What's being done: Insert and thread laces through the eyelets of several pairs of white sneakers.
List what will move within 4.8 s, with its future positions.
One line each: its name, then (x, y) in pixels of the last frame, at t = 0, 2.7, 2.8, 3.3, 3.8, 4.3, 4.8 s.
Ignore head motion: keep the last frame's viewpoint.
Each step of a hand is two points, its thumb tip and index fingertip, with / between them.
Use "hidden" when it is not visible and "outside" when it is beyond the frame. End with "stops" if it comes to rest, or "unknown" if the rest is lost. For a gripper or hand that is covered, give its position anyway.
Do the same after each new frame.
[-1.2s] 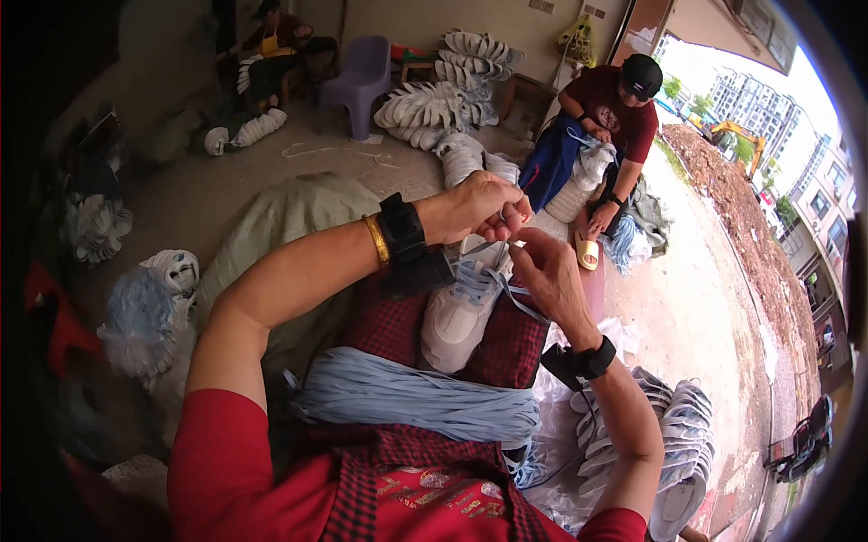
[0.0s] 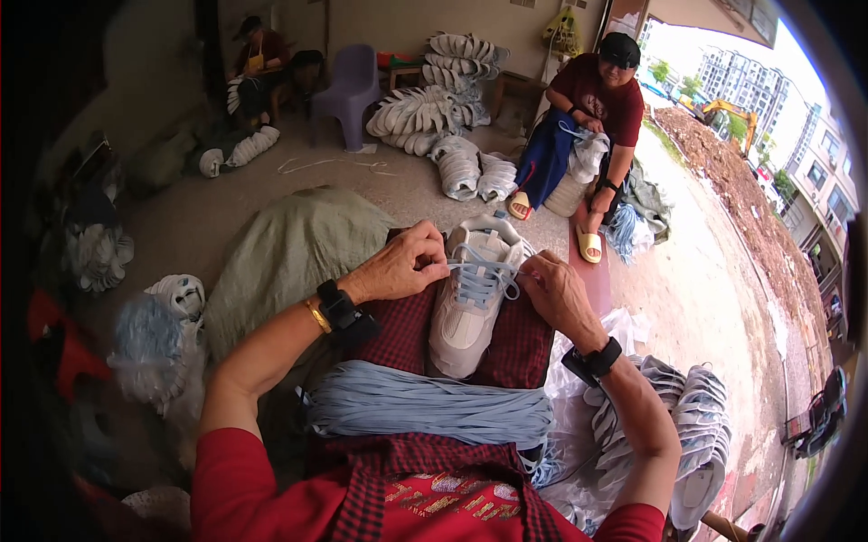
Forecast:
stack of laced white sneaker uppers: (473, 298) (467, 301) (468, 301) (461, 304) (460, 308) (458, 304) (453, 304)
left hand: (446, 271)/(436, 268) (402, 214)/(399, 217) (369, 195)/(369, 197) (457, 240)/(451, 244) (461, 252)/(469, 246) stops
right hand: (524, 278)/(527, 273) (516, 274)/(509, 255) (514, 275)/(508, 254) (508, 272)/(510, 260) (474, 273)/(477, 262) (480, 270)/(481, 262) (480, 275)/(483, 273)

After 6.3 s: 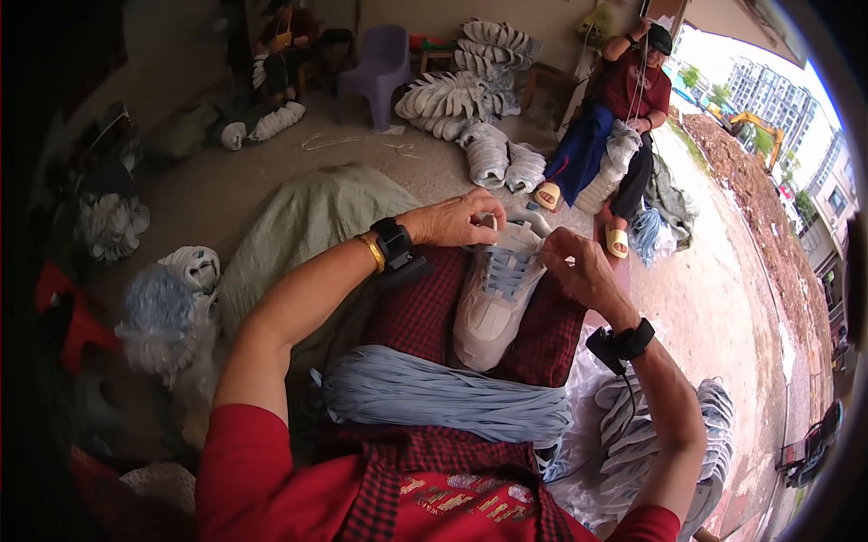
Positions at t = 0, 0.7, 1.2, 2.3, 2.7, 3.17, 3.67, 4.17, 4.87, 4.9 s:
left hand: (494, 241)/(497, 227) (472, 233)/(475, 226) (316, 172)/(320, 163) (476, 238)/(477, 232) (470, 238)/(471, 232) (478, 243)/(485, 239) (493, 236)/(503, 234) (496, 239)/(494, 240) (609, 65)/(606, 84) (612, 68)/(608, 89)
right hand: (546, 257)/(549, 254) (568, 260)/(572, 253) (681, 279)/(680, 277) (550, 265)/(551, 261) (537, 263)/(541, 258) (550, 263)/(536, 251) (560, 260)/(536, 256) (527, 251)/(542, 254) (624, 35)/(610, 47) (614, 38)/(604, 53)

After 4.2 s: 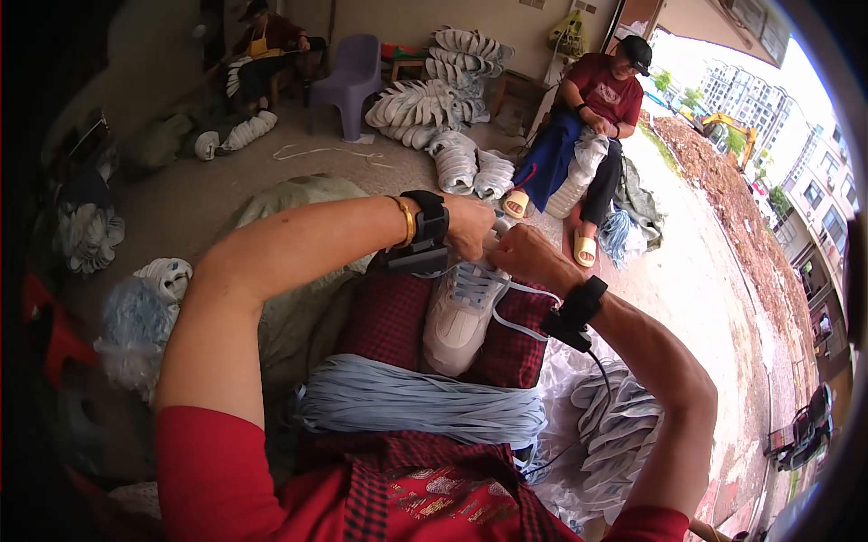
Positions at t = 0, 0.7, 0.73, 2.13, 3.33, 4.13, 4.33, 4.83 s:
left hand: (461, 247)/(459, 247) (571, 72)/(568, 91) (575, 76)/(570, 96) (410, 95)/(419, 110) (404, 221)/(408, 213) (356, 199)/(359, 197) (441, 202)/(444, 199) (489, 254)/(494, 252)
right hand: (493, 257)/(508, 260) (587, 43)/(573, 54) (577, 46)/(567, 61) (554, 237)/(537, 250) (565, 279)/(563, 275) (558, 266)/(558, 264) (524, 268)/(528, 269) (516, 268)/(520, 269)

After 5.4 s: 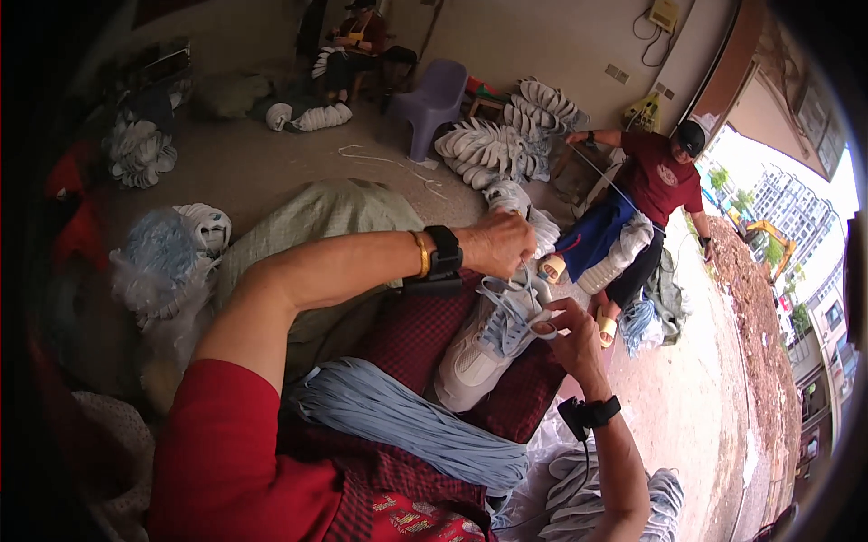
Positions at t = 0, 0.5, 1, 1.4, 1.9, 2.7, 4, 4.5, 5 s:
stack of laced white sneaker uppers: (491, 339) (496, 339) (486, 342) (485, 343) (484, 343) (487, 347) (573, 284) (496, 329) (618, 299)
light blue shoelace: (510, 314) (515, 317) (505, 320) (499, 318) (501, 323) (504, 326) (597, 284) (523, 315) (665, 295)
left hand: (515, 257)/(516, 258) (504, 275)/(511, 272) (494, 277)/(497, 269) (444, 246)/(455, 242) (489, 286)/(493, 282) (494, 295)/(496, 291) (469, 272)/(471, 270) (496, 230)/(498, 239) (507, 268)/(500, 270)
right hand: (539, 330)/(548, 311) (578, 309)/(574, 290) (523, 295)/(526, 266) (517, 308)/(520, 269) (516, 303)/(519, 271) (516, 303)/(520, 269) (605, 285)/(599, 280) (549, 283)/(555, 281) (631, 302)/(640, 284)

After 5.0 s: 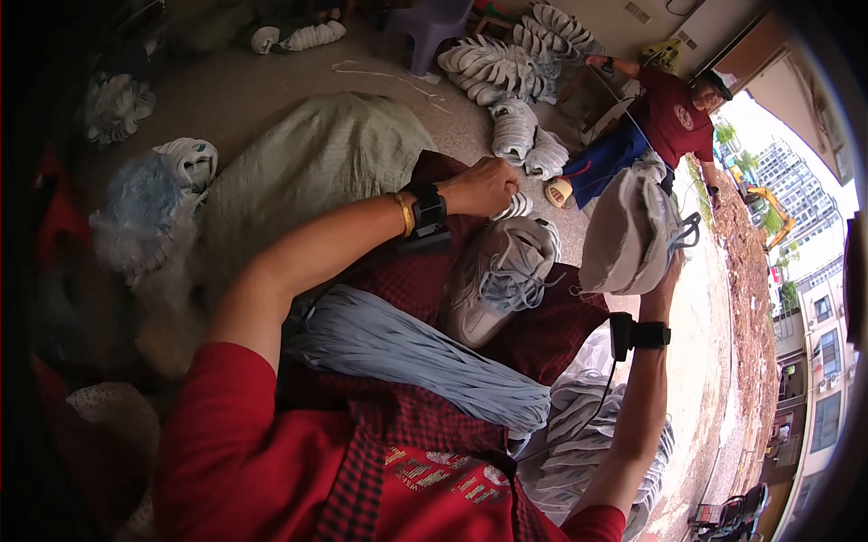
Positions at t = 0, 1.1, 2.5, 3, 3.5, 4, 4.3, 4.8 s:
stack of laced white sneaker uppers: (632, 233) (496, 271) (665, 299) (538, 513) (489, 509) (488, 502) (484, 512) hidden
light blue shoelace: (677, 236) (503, 292) (703, 342) (546, 523) (496, 520) (490, 513) (493, 525) hidden
left hand: (518, 188)/(508, 189) (511, 183)/(518, 218) (473, 208)/(454, 209) (468, 212)/(447, 212) (461, 205)/(448, 214) (465, 211)/(461, 206) (459, 198)/(470, 182) (478, 142)/(469, 147)
right hand: (642, 237)/(652, 220) (515, 263)/(517, 249) (648, 354)/(663, 309) (541, 529)/(548, 510) (487, 526)/(505, 517) (489, 512)/(505, 511) (489, 531)/(500, 526) (565, 424)/(565, 415)

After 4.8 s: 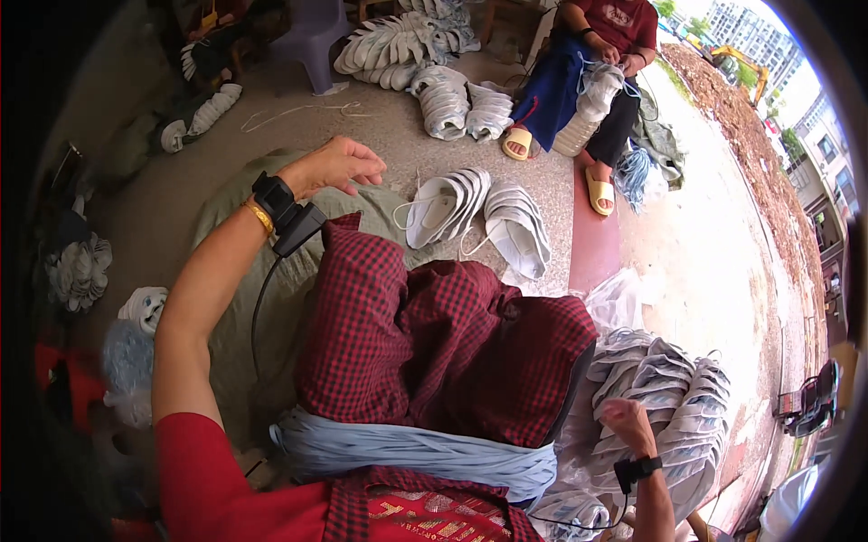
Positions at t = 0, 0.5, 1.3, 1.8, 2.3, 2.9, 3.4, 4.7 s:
stack of unlaced white sneaker uppers with blue stripes: (445, 206) (445, 206) (460, 230) (387, 89) (156, 25) (507, 274) (467, 309) (459, 282)
stack of unlaced white sneaker uppers: (517, 228) (517, 228) (525, 283) hidden hidden hidden hidden hidden
left hand: (384, 161)/(383, 167) (443, 206)/(433, 208) (462, 228)/(438, 225) (357, 110)/(360, 102) (78, 122)/(120, 77) (393, 298)/(457, 253) (420, 314)/(437, 222) (411, 326)/(430, 275)
right hand: (605, 417)/(604, 406) (521, 253)/(525, 199) (561, 287)/(556, 249) (571, 329)/(568, 306) (478, 203)/(461, 156) (587, 287)/(562, 249) (528, 288)/(521, 262) (572, 412)/(562, 417)

